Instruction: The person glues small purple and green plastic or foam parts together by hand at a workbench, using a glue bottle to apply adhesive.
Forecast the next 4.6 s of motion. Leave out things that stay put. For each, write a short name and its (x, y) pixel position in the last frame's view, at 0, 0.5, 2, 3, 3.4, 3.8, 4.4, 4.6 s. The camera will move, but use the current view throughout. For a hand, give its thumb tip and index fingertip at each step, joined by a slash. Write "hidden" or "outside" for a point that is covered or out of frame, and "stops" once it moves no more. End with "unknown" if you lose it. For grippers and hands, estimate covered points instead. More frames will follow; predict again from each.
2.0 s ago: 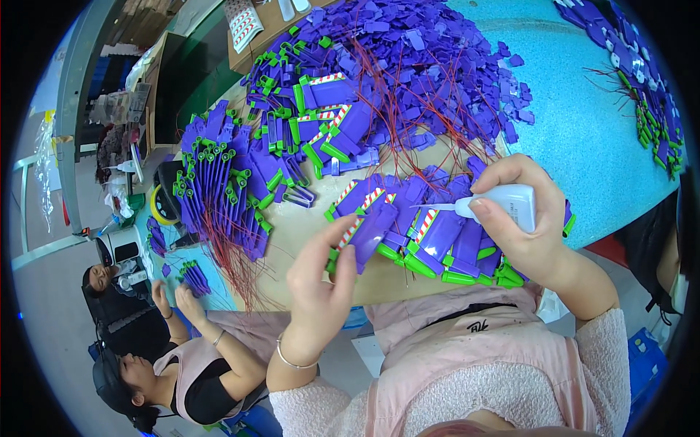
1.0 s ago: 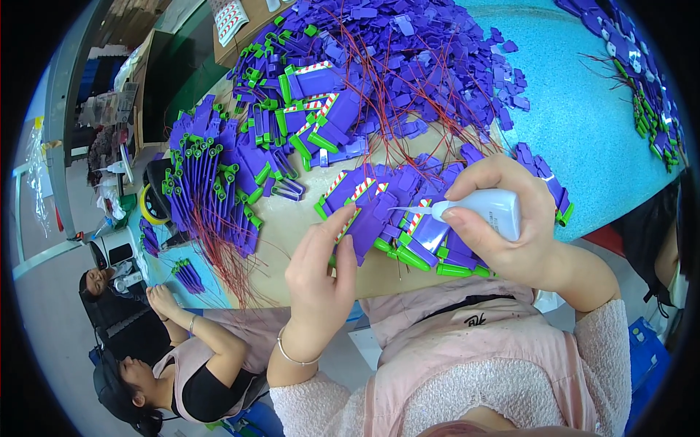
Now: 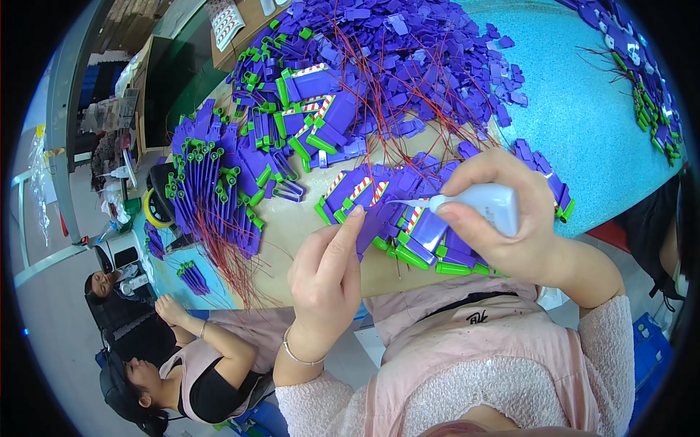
white glue bottle: (483, 208) hidden (473, 215) (506, 190) (450, 153) (436, 159) (503, 162) (509, 158)
purple and green toy wing: (367, 224) (386, 212) hidden hidden hidden hidden hidden hidden
purple and green toy wing: (334, 122) (339, 120) (367, 229) (370, 225) (382, 216) stops
purple and green toy wing: (307, 138) (307, 138) (307, 138) (307, 138) (307, 138) (307, 138) (329, 141) (323, 153)
left hand: (347, 245)/(357, 210) (346, 135)/(327, 99) (349, 255)/(355, 212) (366, 249)/(354, 207) (338, 243)/(336, 225) (351, 244)/(357, 229) (340, 157)/(319, 126) (330, 164)/(307, 137)

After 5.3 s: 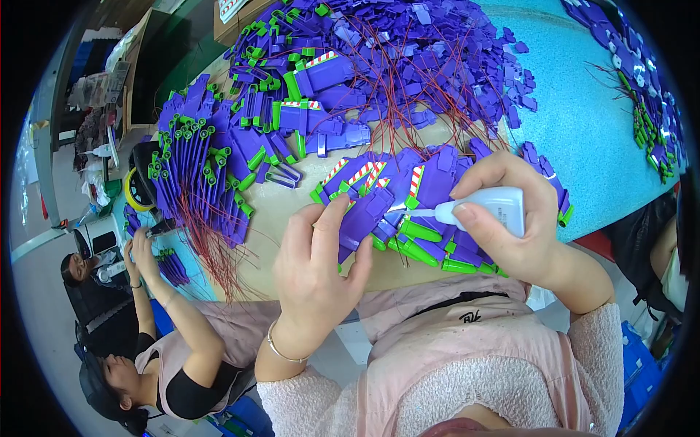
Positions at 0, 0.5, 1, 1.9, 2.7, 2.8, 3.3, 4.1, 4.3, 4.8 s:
white glue bottle: (490, 211) (497, 209) (514, 199) (507, 192) (493, 208) (510, 201) (460, 169) (514, 173) (524, 171) (497, 204)
purple and green toy wing: (361, 221) (366, 220) (372, 207) (430, 223) stops
purple and green toy wing: (301, 117) (301, 117) (301, 117) (358, 220) (367, 216) (367, 217) (384, 207) stops
purple and green toy wing: (334, 138) (334, 138) (334, 138) (334, 138) (334, 138) (334, 138) (334, 138) (334, 135) (328, 144) (357, 218)
left hand: (360, 238)/(345, 198) (357, 240)/(349, 199) (367, 230)/(356, 190) (345, 246)/(344, 203) (343, 248)/(354, 212) (344, 244)/(354, 210) (335, 239)/(338, 219) (328, 149)/(327, 119) (327, 159)/(318, 125) (353, 241)/(347, 201)
right hand: (454, 214)/(460, 195) (457, 213)/(464, 192) (475, 204)/(484, 180) (473, 191)/(482, 173) (452, 215)/(462, 191) (465, 207)/(473, 183) (436, 194)/(447, 143) (483, 184)/(491, 145) (491, 170)/(502, 144) (459, 206)/(468, 187)

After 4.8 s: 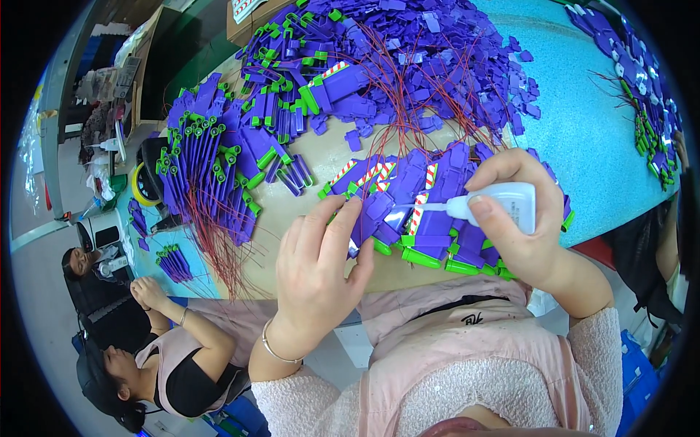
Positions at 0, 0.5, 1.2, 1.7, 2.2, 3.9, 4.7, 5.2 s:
white glue bottle: (500, 206) (495, 215) (532, 192) (534, 197) (502, 218) (541, 200) (526, 219) (571, 127)
purple and green toy wing: (366, 217) (370, 217) (400, 206) (387, 218) hidden hidden hidden hidden
purple and green toy wing: (336, 85) (336, 85) (336, 85) (315, 107) (364, 225) (403, 219) (403, 219) hidden
purple and green toy wing: hidden hidden (350, 113) (350, 113) (350, 113) (344, 208) (375, 222) (434, 214)
left hand: (361, 241)/(356, 201) (359, 240)/(358, 203) (390, 232)/(396, 194) (315, 129)/(302, 95) (352, 248)/(349, 208) (331, 223)/(312, 182) (356, 248)/(362, 206) (426, 247)/(414, 208)
right hand: (464, 208)/(473, 190) (456, 218)/(464, 198) (497, 189)/(507, 169) (500, 188)/(509, 173) (464, 219)/(473, 200) (509, 190)/(516, 174) (481, 221)/(492, 199) (547, 124)/(548, 107)

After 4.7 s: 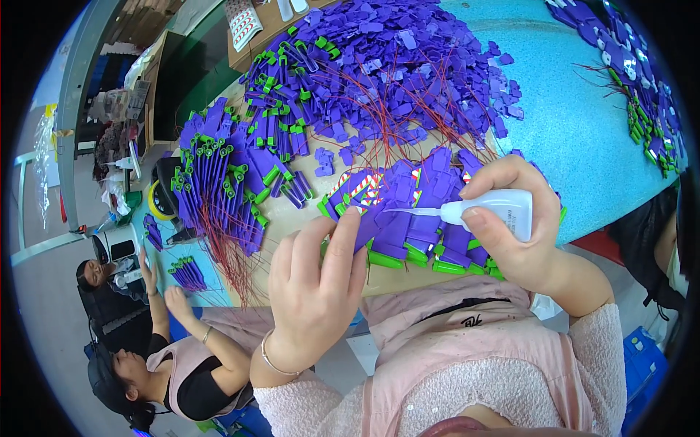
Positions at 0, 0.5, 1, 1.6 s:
white glue bottle: (497, 213) (538, 121) outside outside
purple and green toy wing: (366, 227) (422, 217) (412, 236) (412, 236)
left hand: (351, 251)/(351, 212) (414, 248)/(399, 212) (332, 197)/(329, 195) (394, 208)/(361, 174)
right hand: (457, 219)/(468, 198) (519, 122)/(522, 105) outside (528, 191)/(538, 211)

